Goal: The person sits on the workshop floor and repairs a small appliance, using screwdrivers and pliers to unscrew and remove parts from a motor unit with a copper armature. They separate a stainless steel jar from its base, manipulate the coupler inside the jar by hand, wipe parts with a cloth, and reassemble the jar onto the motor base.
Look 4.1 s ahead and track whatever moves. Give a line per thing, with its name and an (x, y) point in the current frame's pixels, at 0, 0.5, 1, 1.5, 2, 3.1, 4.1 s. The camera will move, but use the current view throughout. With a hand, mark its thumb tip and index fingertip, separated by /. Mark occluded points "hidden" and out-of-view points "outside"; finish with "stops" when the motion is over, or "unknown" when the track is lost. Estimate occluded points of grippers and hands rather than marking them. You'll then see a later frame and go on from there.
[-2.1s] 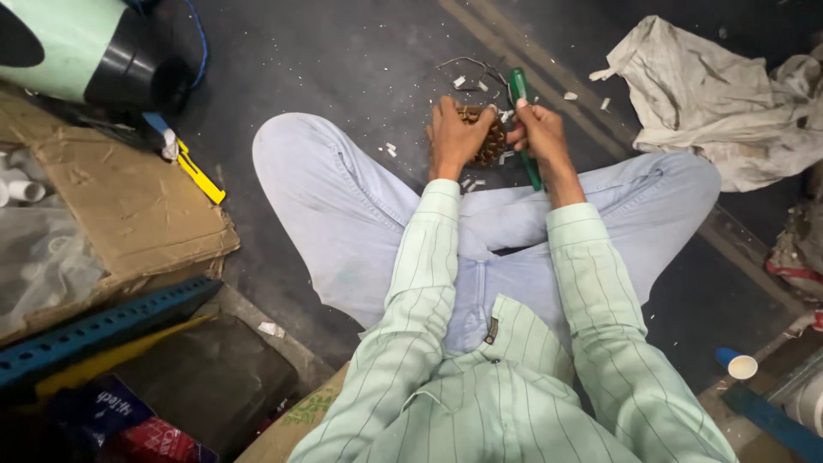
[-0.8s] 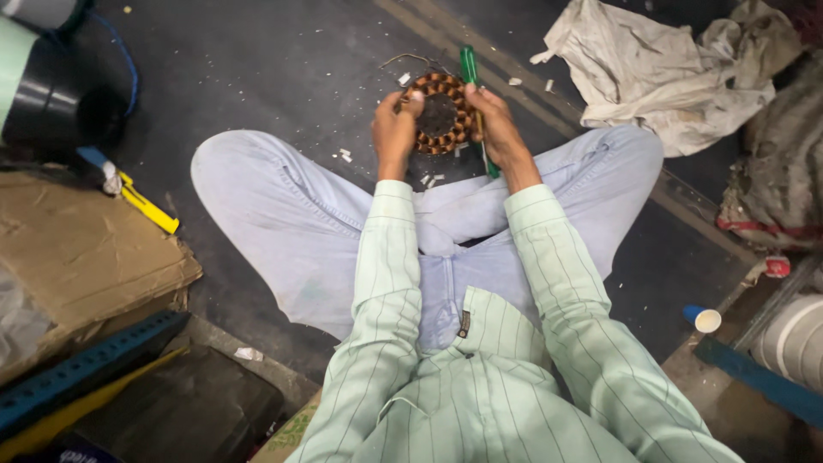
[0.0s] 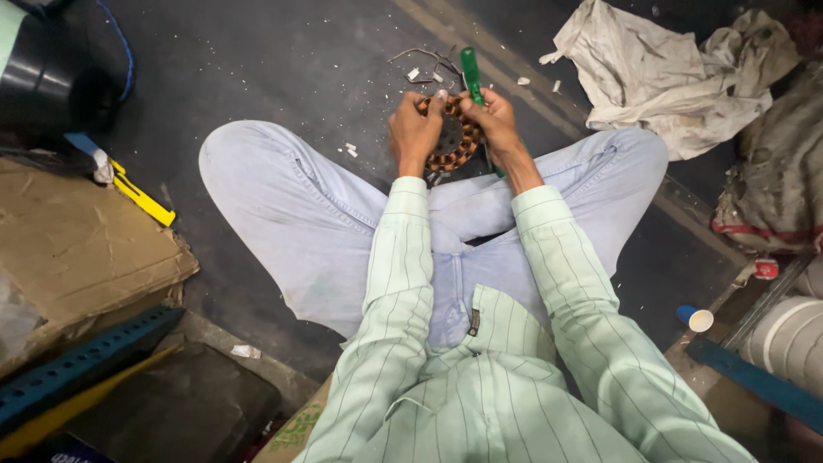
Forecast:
copper-wound motor stator: (447, 132) (430, 104) (448, 113) (453, 107) (441, 113) stops
green-handled screwdriver: (477, 98) (476, 98) (472, 109) (551, 68) (525, 79) (522, 74) (508, 83)
left hand: (441, 95)/(424, 106) (383, 76)/(404, 81) (427, 79)/(429, 75) (406, 68)/(455, 55) (402, 84)/(434, 66) (406, 79)/(436, 63) (447, 111)/(437, 88)
right hand: (457, 93)/(455, 86) (457, 105)/(458, 80) (445, 125)/(467, 105) (571, 56)/(560, 42) (533, 79)/(541, 61) (531, 74)/(539, 57) (494, 81)/(500, 67)

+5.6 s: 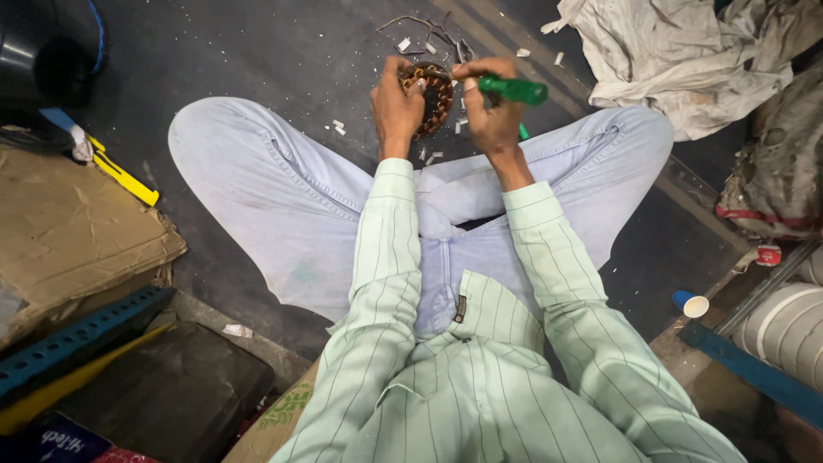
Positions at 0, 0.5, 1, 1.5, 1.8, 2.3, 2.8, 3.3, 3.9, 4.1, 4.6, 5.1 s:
copper-wound motor stator: (428, 98) (427, 98) (427, 97) (412, 100) (415, 99) (418, 101) (420, 100) (413, 99) (408, 102) (410, 101) (422, 100) (417, 95)
green-handled screwdriver: (481, 82) (468, 91) (465, 93) (437, 112) (443, 97) (493, 67) (467, 85) (437, 124) (446, 112) (448, 110) (474, 64) (441, 119)
left hand: (420, 84)/(407, 67) (418, 81)/(395, 65) (419, 81)/(400, 64) (400, 78)/(380, 66) (400, 71)/(381, 62) (406, 76)/(392, 63) (408, 75)/(394, 62) (402, 77)/(391, 65) (389, 85)/(381, 64) (393, 85)/(385, 60) (410, 86)/(406, 57) (405, 80)/(399, 54)
right hand: (467, 78)/(474, 65) (459, 87)/(460, 77) (452, 87)/(451, 82) (429, 111)/(428, 102) (427, 94)/(433, 86) (476, 56)/(481, 53) (450, 75)/(456, 73) (419, 111)/(433, 116) (426, 101)/(427, 94) (427, 103)/(427, 94) (452, 57)/(450, 56) (437, 126)/(435, 123)

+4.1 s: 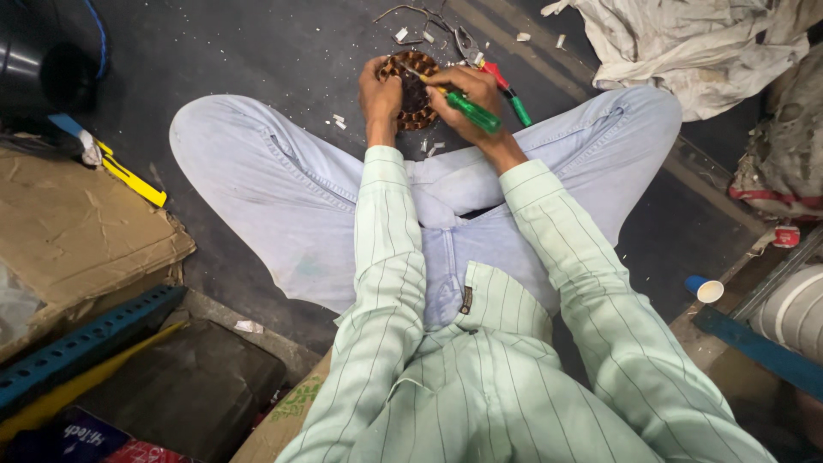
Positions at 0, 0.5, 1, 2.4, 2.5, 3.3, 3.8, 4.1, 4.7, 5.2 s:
copper-wound motor stator: (411, 90) (423, 87) (418, 83) (419, 85) (419, 85) (422, 89) (435, 90) (440, 94) (448, 96) (446, 88)
green-handled screwdriver: (449, 95) (474, 47) (442, 106) (452, 96) (447, 107) (493, 72) (525, 56) (462, 70) (459, 79) (457, 83)
left hand: (393, 74)/(385, 49) (410, 74)/(405, 44) (405, 68)/(398, 42) (409, 71)/(405, 43) (408, 72)/(403, 44) (414, 70)/(405, 49) (437, 76)/(423, 58) (449, 83)/(435, 63) (456, 88)/(446, 61) (457, 86)/(447, 60)
right hand: (427, 89)/(427, 80) (451, 40)/(449, 40) (438, 113)/(437, 110) (445, 102)/(440, 98) (438, 113)/(435, 106) (474, 54)/(472, 47) (500, 32)/(501, 23) (466, 74)/(456, 62) (460, 86)/(464, 70) (466, 91)/(469, 70)

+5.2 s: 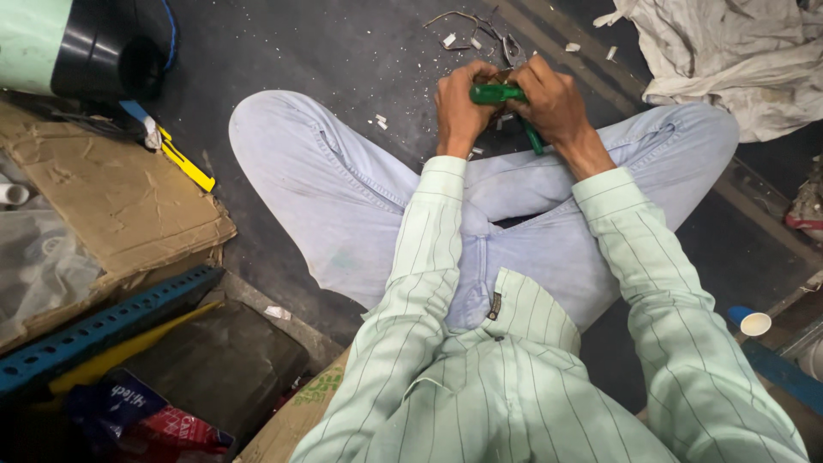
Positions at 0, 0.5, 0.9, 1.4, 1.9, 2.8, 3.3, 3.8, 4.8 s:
copper-wound motor stator: (490, 98) (481, 90) (483, 99) (487, 102) (487, 105) (381, 55) stops
green-handled screwdriver: (502, 93) (502, 103) (591, 50) (556, 67) (530, 99) (551, 87) stops
small steel jar with black base: hidden hidden hidden hidden hidden hidden hidden (548, 6) (482, 62)
large steel mixer jar: hidden hidden hidden hidden hidden hidden hidden (532, 36) (477, 17)
left hand: (501, 95)/(494, 69) (489, 79)/(474, 61) (483, 85)/(470, 67) (491, 96)/(482, 72) (496, 90)/(491, 77) (415, 50)/(406, 54) unknown
right hand: (509, 101)/(515, 81) (502, 103)/(508, 87) (576, 43)/(574, 34) (534, 66)/(538, 62) (503, 98)/(506, 90) outside unknown

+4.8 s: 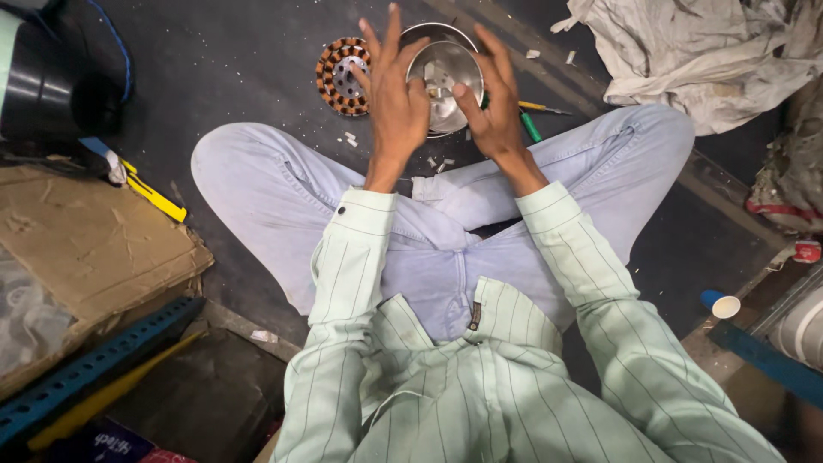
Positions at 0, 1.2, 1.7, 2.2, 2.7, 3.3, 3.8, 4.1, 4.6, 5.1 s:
red and green pliers: (521, 116) (521, 116) (521, 116) (521, 116) (521, 116) (521, 116) (479, 113) (483, 107) (475, 114) (507, 103)
small steel jar with black base: (444, 85) (434, 86) (439, 94) (437, 98) (442, 98) (462, 86) (395, 55) (403, 54) (417, 76) (341, 77)
left hand: (414, 83)/(427, 44) (382, 34)/(393, 66) (393, 42)/(392, 78) (397, 46)/(394, 77) (410, 60)/(402, 70) (422, 75)/(421, 27) (352, 67)/(360, 9) (385, 75)/(366, 5) (449, 108)/(393, 29) (280, 66)/(345, 26)
right hand: (462, 85)/(465, 52) (448, 105)/(444, 83) (442, 108)/(440, 94) (431, 114)/(435, 95) (437, 108)/(439, 83) (469, 94)/(464, 66) (486, 102)/(498, 81) (511, 98)/(518, 93) (499, 107)/(509, 94) (515, 107)/(520, 99)

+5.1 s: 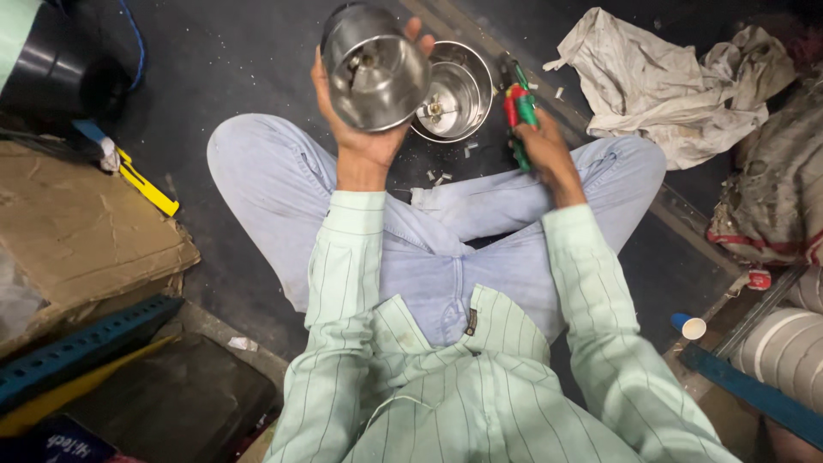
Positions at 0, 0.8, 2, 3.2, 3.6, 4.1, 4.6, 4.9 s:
red and green pliers: (519, 108) (473, 115) (534, 123) (495, 107) (510, 119) (499, 132) (510, 107) (514, 102)
small steel jar with black base: (374, 68) (410, 72) (452, 117) (437, 95) (439, 105) (431, 119) (444, 90) (448, 81)
left hand: (319, 51)/(385, 23) (355, 48)/(385, 45) (422, 126)/(433, 105) (395, 103)/(386, 78) (398, 118)/(395, 94) (364, 117)/(359, 109) (417, 103)/(396, 68) (423, 106)/(413, 63)
right hand: (513, 126)/(517, 120) (474, 158)/(479, 121) (558, 131)/(551, 100) (544, 132)/(510, 80) (564, 151)/(522, 92) (550, 159)/(509, 105) (554, 143)/(519, 81) (553, 139)/(524, 78)

